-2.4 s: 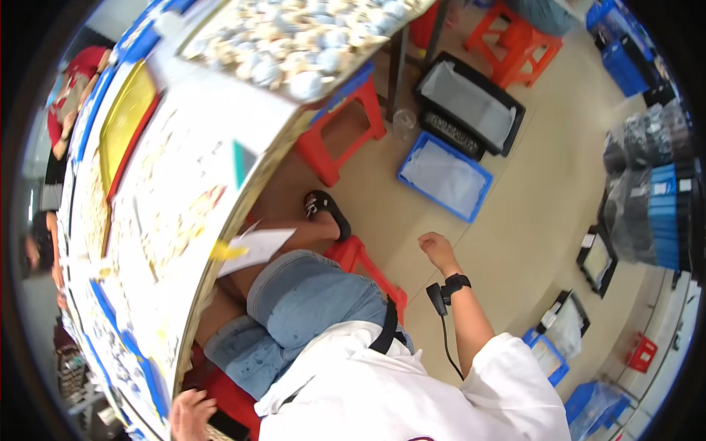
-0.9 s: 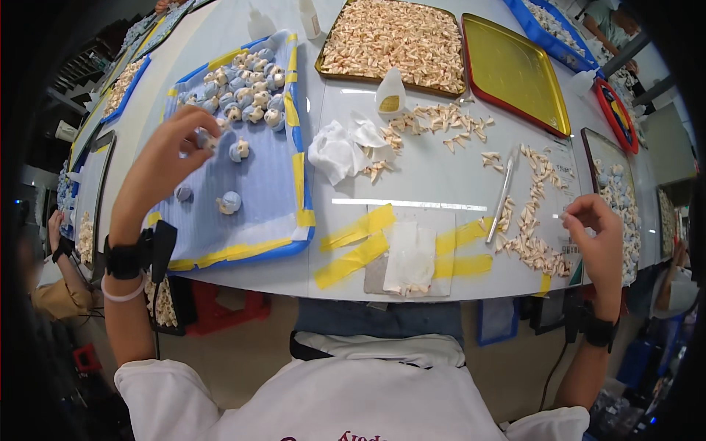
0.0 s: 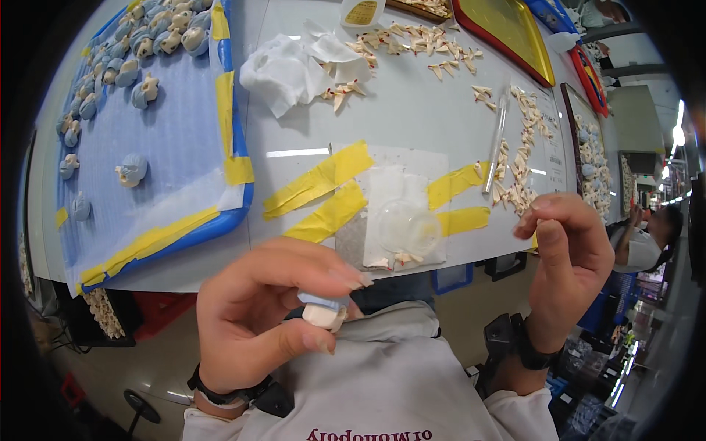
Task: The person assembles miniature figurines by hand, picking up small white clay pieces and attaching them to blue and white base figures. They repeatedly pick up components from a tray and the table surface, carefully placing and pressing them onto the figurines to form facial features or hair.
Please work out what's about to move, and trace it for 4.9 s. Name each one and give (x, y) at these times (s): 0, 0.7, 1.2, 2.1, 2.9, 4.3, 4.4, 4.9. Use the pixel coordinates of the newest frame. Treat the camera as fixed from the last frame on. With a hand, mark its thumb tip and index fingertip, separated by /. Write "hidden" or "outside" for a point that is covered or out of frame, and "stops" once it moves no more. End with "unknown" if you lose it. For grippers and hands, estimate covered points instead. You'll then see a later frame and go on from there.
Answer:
blue-haired figurine head: (323, 310) (348, 305) (364, 303) (328, 299) (320, 302) (357, 308) (354, 318) (372, 333)
small cream pointed ear piece: (518, 230) (478, 218) (445, 270) (343, 307) (324, 316) hidden hidden hidden
small cream pointed ear piece: hidden hidden hidden (477, 87) (545, 245) (441, 227) (438, 228) (387, 333)
left hand: (331, 344)/(327, 273) (366, 332)/(351, 278) (377, 345)/(363, 274) (361, 324)/(331, 264) (358, 343)/(313, 278) (367, 354)/(354, 311) (376, 355)/(351, 291) (390, 374)/(358, 300)
right hand: (548, 216)/(543, 206) (488, 219)/(502, 204) (448, 270)/(478, 260) (492, 100)/(493, 69) (559, 244)/(555, 238) (469, 239)/(467, 226) (468, 242)/(469, 231) (402, 333)/(407, 340)

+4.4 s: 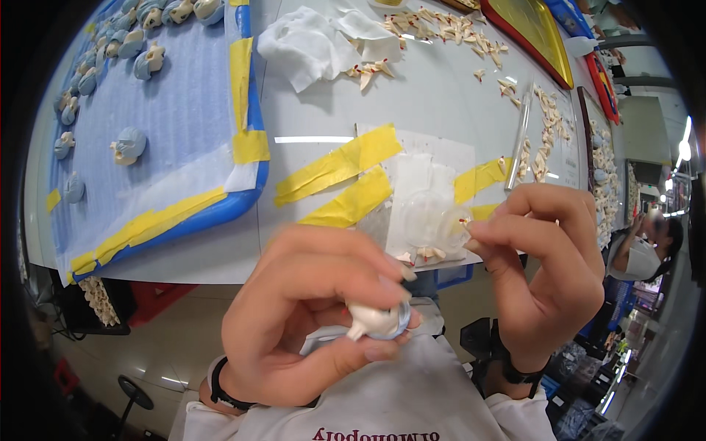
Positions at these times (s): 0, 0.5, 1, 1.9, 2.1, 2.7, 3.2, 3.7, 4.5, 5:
blue-haired figurine head: (378, 318) (396, 333) (598, 227) hidden hidden hidden hidden hidden hidden hidden
blue-haired figurine head: (75, 187) (75, 187) (75, 187) (83, 216) (78, 199) (340, 332) (364, 311) (395, 315) (389, 315) (362, 297)
small cream pointed ear piece: (464, 224) (414, 334) hidden hidden hidden hidden hidden hidden hidden hidden
small cream pointed ear piece: hidden hidden hidden hidden hidden (552, 252) (503, 226) (487, 305) (409, 322) (374, 312)
left hand: (398, 357)/(379, 289) (412, 377)/(383, 298) (343, 315)/(300, 266) (90, 219)/(82, 195) (73, 200)/(74, 191) (367, 373)/(351, 317) (379, 354)/(363, 286) (397, 362)/(394, 289) (400, 347)/(390, 286) (381, 347)/(347, 265)
right hand: (492, 240)/(499, 229) (426, 334)/(437, 343) (592, 240)/(597, 210) (566, 162)/(569, 156) (604, 193)/(611, 184) (548, 254)/(569, 241) (508, 227)/(526, 211) (472, 296)/(504, 283) (528, 234)/(545, 223) (561, 127)/(565, 117)

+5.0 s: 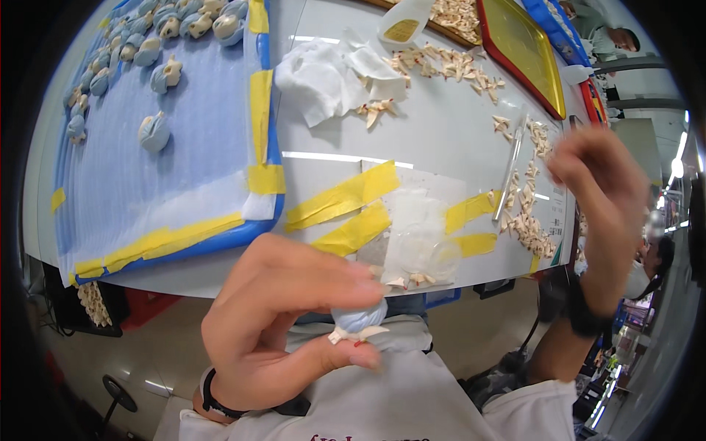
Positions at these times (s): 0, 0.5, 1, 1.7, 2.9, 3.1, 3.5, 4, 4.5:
blue-haired figurine head: (359, 319) (381, 336) (366, 346) (403, 355) (411, 367) (421, 360) (416, 366) (405, 369) (402, 372)
small cream pointed ear piece: (371, 333) (377, 341) (335, 341) (368, 354) (424, 350) (400, 377) (405, 379) hidden hidden
small cream pointed ear piece: hidden (516, 268) (451, 255) (416, 345) hidden hidden hidden hidden hidden
left hand: (376, 364)/(348, 292) (411, 380)/(370, 293) (391, 379)/(371, 331) (413, 391)/(383, 312) (419, 404)/(397, 338) (414, 389)/(402, 351) (386, 365)/(389, 341) (398, 354)/(400, 333) (404, 383)/(403, 329)
right hand: (546, 162)/(551, 152) (511, 276)/(522, 261) (473, 260)/(483, 253) (431, 335)/(435, 351) (438, 360)/(449, 337) (432, 366)/(449, 337) (421, 380)/(444, 360) (400, 365)/(431, 355) (415, 360)/(441, 356)

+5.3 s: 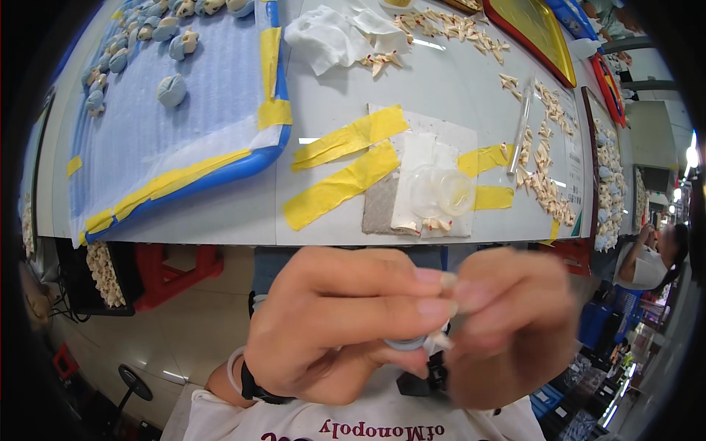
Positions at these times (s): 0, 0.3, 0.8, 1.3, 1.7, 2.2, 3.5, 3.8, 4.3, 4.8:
blue-haired figurine head: (408, 341) (427, 352) (429, 352) (429, 325) (411, 348) (422, 342) (412, 335) (402, 319) (346, 286) (353, 272)
small cream pointed ear piece: (439, 342) (457, 350) hidden hidden hidden (449, 348) (532, 316) (518, 314) (527, 255) (507, 204)
left hand: (435, 338)/(445, 327) (421, 348)/(427, 322) (435, 347)/(465, 307) (449, 313)/(438, 335) (432, 376)/(419, 318) (440, 356)/(444, 300) (422, 379)/(427, 296) (405, 362)/(398, 249) (384, 354)/(376, 263) (366, 329)/(357, 234)
right hand: (489, 312)/(509, 299) (427, 376)/(472, 358) (430, 329)/(459, 335) (464, 358)/(460, 304) (437, 362)/(454, 322) (428, 334)/(467, 348) (545, 320)/(555, 294) (512, 327)/(528, 304) (520, 263)/(541, 244) (506, 208)/(527, 188)

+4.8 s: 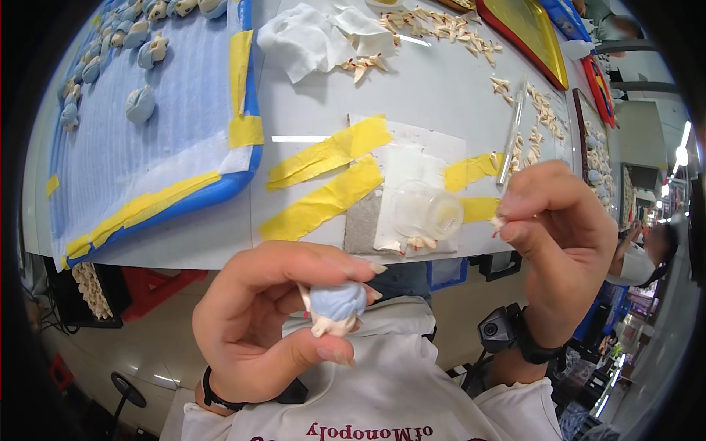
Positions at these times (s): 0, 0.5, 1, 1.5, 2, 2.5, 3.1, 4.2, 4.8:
blue-haired figurine head: (335, 305) (362, 311) (397, 335) (394, 340) (415, 339) (612, 214) hidden hidden hidden
blue-haired figurine head: (140, 105) (140, 105) (140, 105) (140, 105) (140, 105) (140, 105) (108, 128) (357, 314) (394, 328)
small cream pointed ear piece: (498, 224) (452, 215) (427, 358) (416, 350) (424, 348) hidden hidden hidden hidden
small cream pointed ear piece: (306, 298) (337, 309) (372, 320) (366, 333) hidden hidden hidden hidden hidden
small cream pointed ear piece: hidden hidden hidden hidden hidden hidden (532, 154) (489, 213) (425, 359)
left hand: (351, 363)/(338, 263) (373, 363)/(359, 272) (410, 386)/(383, 296) (407, 376)/(382, 314) (399, 368)/(397, 360) (111, 205)/(84, 139) (97, 163)/(103, 115) (378, 364)/(363, 283) (407, 366)/(401, 298)
right hand: (497, 228)/(519, 207) (471, 229)/(487, 206) (415, 375)/(452, 341) (410, 356)/(444, 334) (402, 379)/(454, 313) (612, 220)/(621, 208) (543, 163)/(545, 149) (510, 219)/(520, 199) (425, 337)/(462, 328)

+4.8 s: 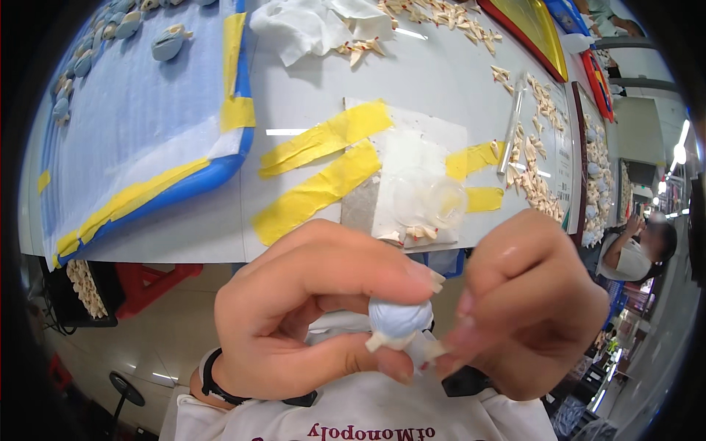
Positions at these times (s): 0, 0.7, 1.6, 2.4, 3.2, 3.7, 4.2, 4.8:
blue-haired figurine head: (398, 319) (285, 294) (373, 287) (399, 283) (492, 301) (602, 176) hidden hidden
blue-haired figurine head: (170, 43) (170, 43) (170, 43) (170, 43) (170, 43) (170, 43) (56, 141) (354, 279)
small cream pointed ear piece: (431, 353) hidden (344, 283) hidden hidden hidden hidden hidden
small cream pointed ear piece: hidden (518, 78) (549, 258) (486, 222) hidden hidden hidden hidden
left hand: (411, 360)/(407, 287) (345, 317)/(295, 239) (409, 356)/(365, 256) (433, 346)/(392, 229) (440, 347)/(458, 301) (151, 87)/(200, 14) (79, 164)/(71, 110) (363, 287)/(369, 249)
right hand: (431, 329)/(470, 320) (530, 91)/(532, 71) (542, 267)/(554, 246) (477, 232)/(501, 222) (498, 323)/(519, 252) (603, 186)/(609, 168) (557, 147)/(561, 142) (588, 220)/(598, 212)

